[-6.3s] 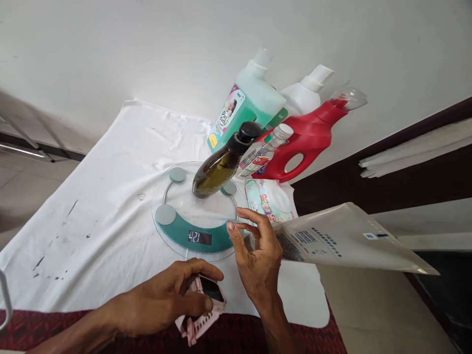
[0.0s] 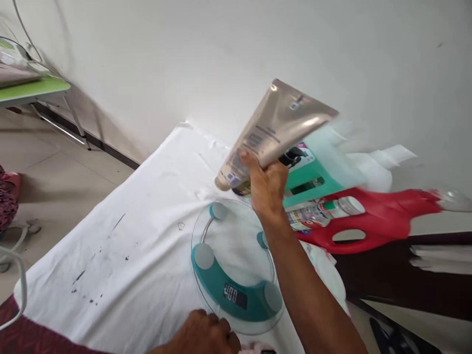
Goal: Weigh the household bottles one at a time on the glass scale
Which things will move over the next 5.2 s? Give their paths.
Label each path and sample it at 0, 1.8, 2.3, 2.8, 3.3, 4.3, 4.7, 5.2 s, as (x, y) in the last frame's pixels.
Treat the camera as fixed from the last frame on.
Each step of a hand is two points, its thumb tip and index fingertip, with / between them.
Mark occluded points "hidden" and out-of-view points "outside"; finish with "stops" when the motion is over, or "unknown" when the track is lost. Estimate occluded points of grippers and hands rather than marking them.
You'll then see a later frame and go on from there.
dark olive pump bottle: (247, 185) (247, 185) (247, 185) (247, 185) (247, 185) (258, 175) (304, 208) (293, 255)
beige squeeze tube: (273, 133) hidden (284, 170) (220, 107) stops
left hand: outside outside (213, 220)/(212, 209) (220, 225)/(218, 207) (219, 224)/(217, 209) (218, 225)/(216, 213) stops

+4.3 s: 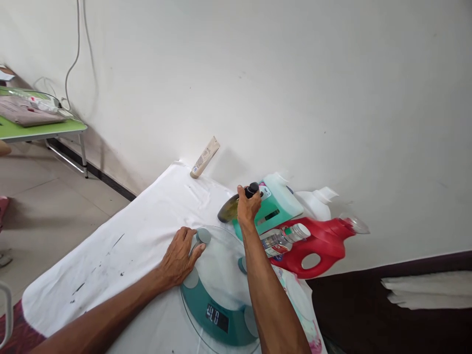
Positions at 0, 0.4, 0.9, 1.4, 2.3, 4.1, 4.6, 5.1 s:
dark olive pump bottle: (235, 206) (259, 227) (250, 260) (257, 256) (257, 256) (221, 174) (218, 172) (222, 173)
left hand: (202, 243)/(201, 235) (202, 243)/(200, 234) (202, 242)/(199, 233) (203, 242)/(199, 233) outside unknown
right hand: (241, 185)/(246, 188) (266, 206)/(267, 210) (258, 238)/(257, 240) (280, 299)/(277, 293) (273, 280)/(267, 284) (225, 166)/(231, 167) (219, 162)/(224, 163) (233, 202)/(244, 193)

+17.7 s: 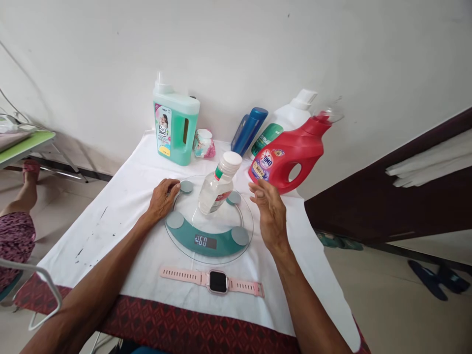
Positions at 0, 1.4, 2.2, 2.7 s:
small clear bottle with white cap: (218, 185) (217, 190) (162, 139) (165, 137)
left hand: (179, 184)/(182, 185) (224, 200)/(212, 181) (172, 147)/(155, 142) (187, 182)/(177, 173)
right hand: (255, 192)/(255, 178) (269, 200)/(257, 197) (267, 197)/(258, 197) (307, 155)/(311, 163)

